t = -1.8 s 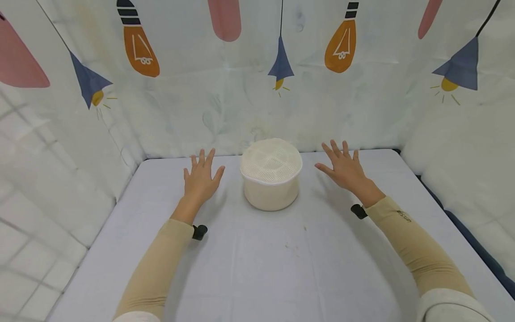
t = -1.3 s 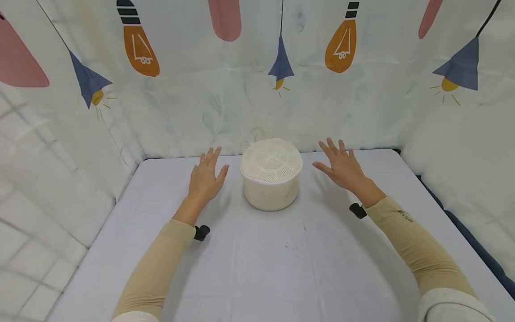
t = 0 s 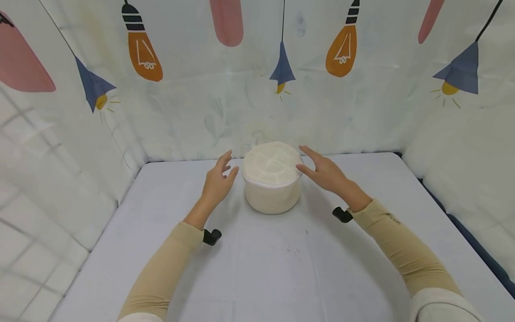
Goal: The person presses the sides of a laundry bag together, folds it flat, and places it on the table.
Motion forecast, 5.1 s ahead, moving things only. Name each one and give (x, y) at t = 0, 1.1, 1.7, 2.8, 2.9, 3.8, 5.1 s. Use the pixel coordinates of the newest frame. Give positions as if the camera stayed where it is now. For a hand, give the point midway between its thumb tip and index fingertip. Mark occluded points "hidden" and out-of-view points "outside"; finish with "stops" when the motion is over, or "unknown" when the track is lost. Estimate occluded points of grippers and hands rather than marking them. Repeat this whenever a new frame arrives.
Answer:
left hand: (226, 159) (233, 162) (235, 166) (236, 169) (236, 169) (236, 171) (236, 175)
right hand: (292, 156) (290, 156) (289, 159) (288, 162) (288, 163) (286, 165) (286, 168)

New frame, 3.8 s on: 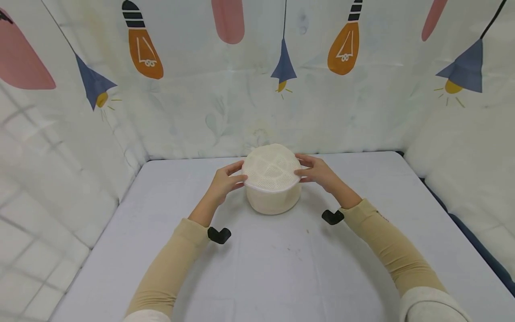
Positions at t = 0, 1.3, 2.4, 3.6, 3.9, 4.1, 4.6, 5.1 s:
left hand: (237, 169) (236, 173) (237, 174) (237, 176) stops
right hand: (287, 164) (287, 167) (286, 168) (286, 171) stops

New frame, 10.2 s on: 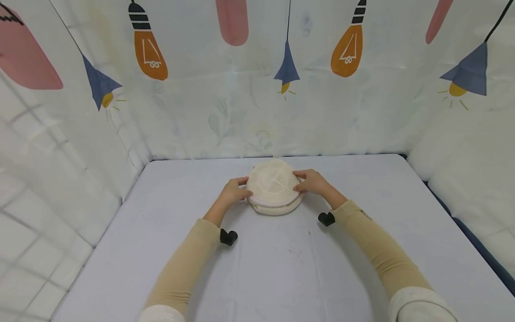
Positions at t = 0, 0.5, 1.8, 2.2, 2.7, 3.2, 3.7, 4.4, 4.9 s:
left hand: (242, 186) (242, 181) (251, 184) (252, 186) unknown
right hand: (287, 181) (286, 178) (275, 184) unknown

